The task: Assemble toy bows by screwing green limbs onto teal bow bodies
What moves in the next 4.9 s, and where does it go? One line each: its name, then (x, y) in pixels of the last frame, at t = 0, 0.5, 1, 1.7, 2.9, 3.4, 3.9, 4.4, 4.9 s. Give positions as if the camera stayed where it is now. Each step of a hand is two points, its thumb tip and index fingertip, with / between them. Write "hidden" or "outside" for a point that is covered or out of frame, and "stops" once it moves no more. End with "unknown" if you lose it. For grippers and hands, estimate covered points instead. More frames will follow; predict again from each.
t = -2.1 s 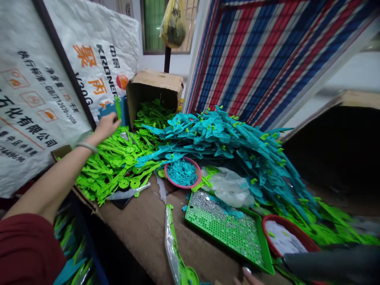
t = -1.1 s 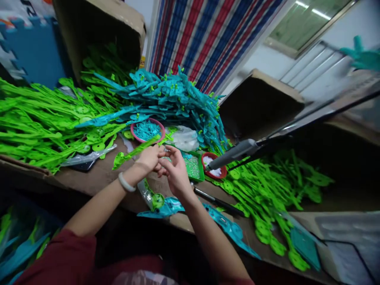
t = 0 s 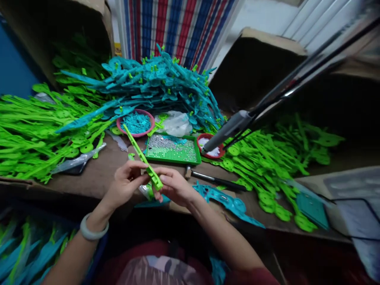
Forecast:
green plastic bow limb: (142, 158) (146, 173) (144, 180) (147, 182) (146, 179) (143, 181) (140, 180) (142, 180) (149, 183)
left hand: (146, 174)/(145, 167) (126, 171)/(131, 168) (135, 190)/(141, 185) (145, 211)/(147, 192) (138, 157)/(139, 159) (138, 169)/(135, 168) (145, 183)/(143, 181) (136, 167)/(136, 166) (144, 172)/(142, 170)
right hand: (160, 178)/(148, 173) (150, 197)/(153, 178) (148, 202)/(150, 185) (151, 207)/(152, 188) (153, 208)/(156, 187) (156, 200)/(158, 183) (148, 196)/(152, 195) (147, 194)/(152, 194) (208, 159)/(215, 154)

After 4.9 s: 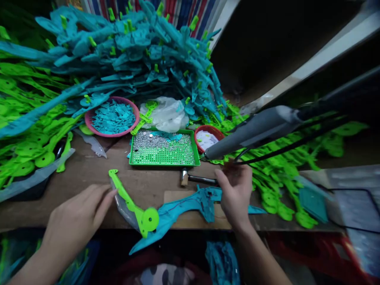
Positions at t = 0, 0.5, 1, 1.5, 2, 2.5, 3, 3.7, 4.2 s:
green plastic bow limb: (131, 206) (141, 208) (130, 196) (128, 197) (129, 196) (106, 209) (110, 213) (132, 195) (129, 194)
gray electric screwdriver: (252, 132) (204, 109) (177, 127) (143, 133) (95, 140) (70, 160) (60, 182) (124, 139) (148, 123)
left hand: (123, 193)/(122, 186) (139, 194)/(149, 181) (136, 229)/(149, 217) (135, 228)/(147, 212) (136, 229)/(146, 214) (104, 191)/(107, 188) (101, 193)/(108, 196) (144, 250)/(145, 210) (136, 226)/(150, 212)
right hand: (209, 167)/(218, 159) (177, 125)/(175, 113) (156, 135)/(159, 130) unknown

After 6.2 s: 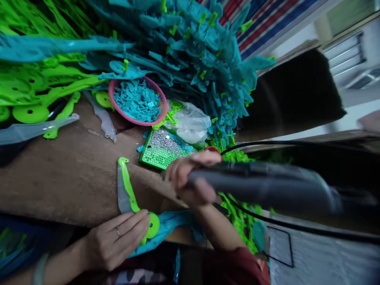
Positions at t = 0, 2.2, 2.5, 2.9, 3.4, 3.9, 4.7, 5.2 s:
green plastic bow limb: (133, 199) (133, 200) (132, 200) (129, 201) (119, 178) (110, 162) hidden hidden
teal bow body: (191, 221) (191, 221) (191, 221) (174, 226) (138, 224) (150, 210) (179, 218) (180, 209)
gray electric screwdriver: (255, 184) hidden (300, 199) (250, 155) stops
left hand: (133, 243)/(148, 229) (126, 236)/(146, 230) unknown

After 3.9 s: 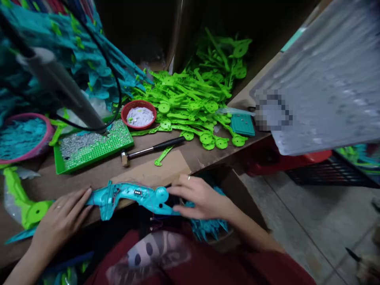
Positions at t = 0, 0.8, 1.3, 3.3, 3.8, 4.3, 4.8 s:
teal bow body: (109, 198) (145, 186) (146, 178) (105, 191) stops
green plastic bow limb: hidden hidden hidden (208, 102) (143, 136) (96, 192) (89, 204)
left hand: (88, 209)/(93, 190) (198, 124)/(206, 115) (208, 89)/(208, 88) (208, 107)/(207, 99) (172, 163)/(174, 166) (103, 237)/(105, 238) (116, 221)/(111, 196)
right hand: (172, 205)/(166, 190) (151, 173)/(145, 177) (168, 162)/(165, 160) (146, 190)/(147, 188) (158, 135)/(157, 134) (109, 181)/(120, 182) (77, 201)/(86, 198)

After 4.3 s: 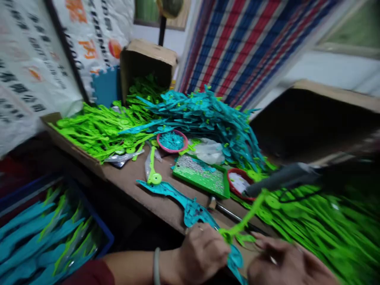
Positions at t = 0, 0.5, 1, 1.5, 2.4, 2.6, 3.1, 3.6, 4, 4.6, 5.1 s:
green plastic bow limb: (245, 222) (213, 216) (215, 207) (221, 249) (213, 251) (212, 250) (212, 251) (211, 253) (215, 214) (211, 202) (223, 198)
left hand: (225, 254)/(228, 257) (214, 249)/(218, 225) (213, 224)/(215, 214) (226, 257)/(230, 271) (235, 264)/(228, 269) (235, 262)/(222, 268) (236, 263)/(223, 272) (234, 263)/(230, 275) (227, 220)/(217, 235) (221, 206)/(219, 208) (219, 210)/(218, 205)
right hand: (273, 230)/(267, 234) (233, 214)/(228, 215) (228, 225)/(223, 225) (234, 241)/(222, 241) (230, 244)/(226, 251) (228, 243)/(220, 245) (228, 249)/(215, 244) (225, 252)/(214, 243) (236, 223)/(231, 217) (218, 224)/(215, 226) (239, 218)/(231, 217)

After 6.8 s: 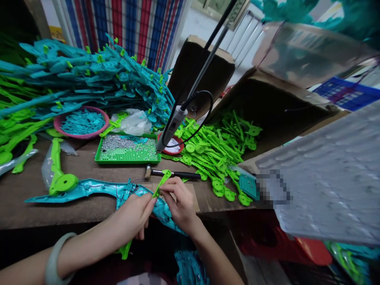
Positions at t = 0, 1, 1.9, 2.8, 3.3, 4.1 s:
green plastic bow limb: (150, 202) (153, 198) (156, 199) (152, 200) (155, 200) (188, 195)
right hand: (164, 192)/(159, 191) (162, 198)/(154, 200) (160, 195)/(162, 189) (167, 181)/(162, 181) (164, 184)/(159, 187) (213, 212)/(242, 184)

